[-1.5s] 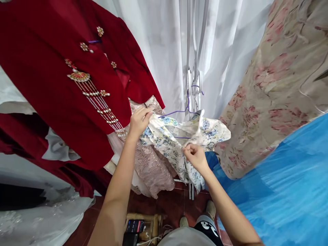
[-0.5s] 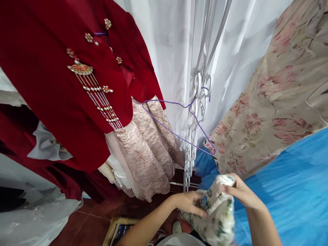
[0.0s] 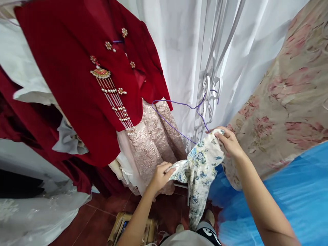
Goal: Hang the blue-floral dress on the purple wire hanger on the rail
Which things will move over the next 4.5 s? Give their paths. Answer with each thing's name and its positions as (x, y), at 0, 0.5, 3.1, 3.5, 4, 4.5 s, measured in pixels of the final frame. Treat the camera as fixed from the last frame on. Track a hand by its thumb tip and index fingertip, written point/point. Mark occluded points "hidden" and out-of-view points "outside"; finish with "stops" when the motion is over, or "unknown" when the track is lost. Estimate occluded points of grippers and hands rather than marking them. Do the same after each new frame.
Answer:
blue-floral white dress: (202, 164) (190, 147) (194, 151) (196, 149) (203, 150) (209, 160)
left hand: (174, 168)/(173, 173) (150, 122)/(155, 120) (163, 160)/(165, 160) (186, 161)/(187, 160) (201, 166)/(201, 170) (204, 172)/(204, 174)
right hand: (214, 134)/(213, 135) (213, 131)/(212, 133) (184, 161)/(182, 159) (191, 148)/(192, 153) (202, 157)/(202, 165) (207, 124)/(205, 131)

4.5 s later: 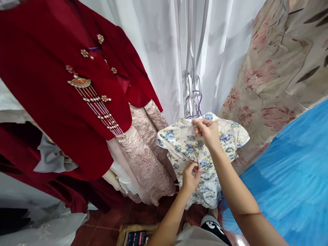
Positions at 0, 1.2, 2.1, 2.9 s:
blue-floral white dress: (201, 154) (195, 159) (221, 175) (205, 158)
left hand: (199, 167)/(199, 169) (165, 148)/(167, 150) (188, 172)/(190, 177) (164, 154)/(166, 153)
right hand: (194, 120)/(194, 127) (184, 158)/(187, 165) (239, 139)/(238, 139) (219, 135)/(217, 137)

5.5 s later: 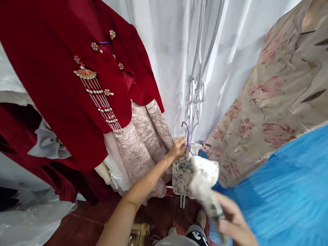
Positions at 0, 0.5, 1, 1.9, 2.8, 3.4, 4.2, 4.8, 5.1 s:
blue-floral white dress: (197, 176) (179, 164) (186, 163) (189, 151) (188, 159) (191, 155) (197, 150) (189, 158) (200, 179)
purple wire hanger: (189, 143) (189, 133) (190, 126) (191, 121) stops
right hand: (220, 219)/(205, 193) (190, 206)/(181, 201) (192, 189)/(186, 188) (186, 155)/(187, 161) (186, 131)/(186, 135) (186, 141)/(187, 147) (190, 143)/(192, 148) (183, 172)/(184, 177) (187, 192)/(184, 180)

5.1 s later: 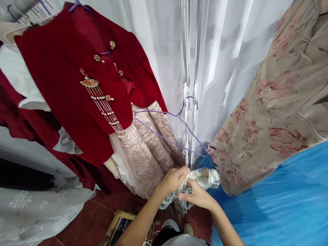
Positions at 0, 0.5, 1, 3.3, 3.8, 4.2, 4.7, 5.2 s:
blue-floral white dress: (194, 184) (219, 199) (199, 165) (180, 159) (181, 157) (186, 151) (189, 157) (190, 162)
purple wire hanger: (174, 128) (174, 128) (174, 128) hidden (185, 127) stops
left hand: (187, 174)/(189, 177) (199, 209)/(198, 214) (201, 185)/(201, 171) unknown
right hand: (179, 196)/(179, 183) (217, 165)/(216, 169) (193, 139)/(194, 143) (178, 180)/(184, 162) (181, 164)/(182, 165) (179, 153)/(179, 158) (182, 164)/(183, 171) (187, 133)/(187, 141)

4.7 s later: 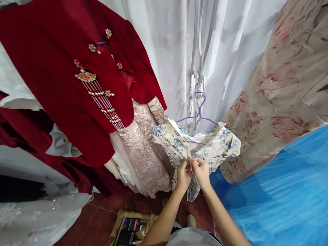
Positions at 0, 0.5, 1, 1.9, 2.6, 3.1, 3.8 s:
blue-floral white dress: (195, 150) (198, 155) (199, 152) (191, 141) (186, 175) (199, 196) (180, 171)
left hand: (192, 168)/(191, 171) (200, 178)/(199, 182) (186, 142)/(189, 136) (173, 116)/(174, 117) (173, 155)/(174, 158) (192, 188)/(190, 187) (167, 165)/(162, 167)
right hand: (190, 157)/(191, 165) (196, 126)/(196, 135) (194, 134)/(193, 138) (189, 146)/(192, 153) (185, 177)/(185, 172) (218, 172)/(214, 172) (197, 142)/(196, 147)

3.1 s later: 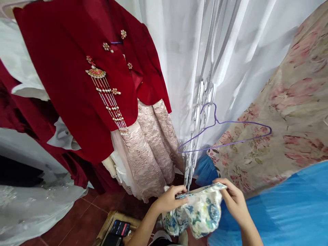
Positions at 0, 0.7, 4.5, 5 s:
blue-floral white dress: (195, 210) (178, 180) (229, 202) (189, 170)
purple wire hanger: (223, 133) (223, 133) (218, 139) (204, 135)
left hand: (188, 200)/(187, 198) (164, 172)/(159, 173) (223, 144)/(222, 149) unknown
right hand: (219, 187)/(214, 186) (199, 151)/(197, 156) unknown

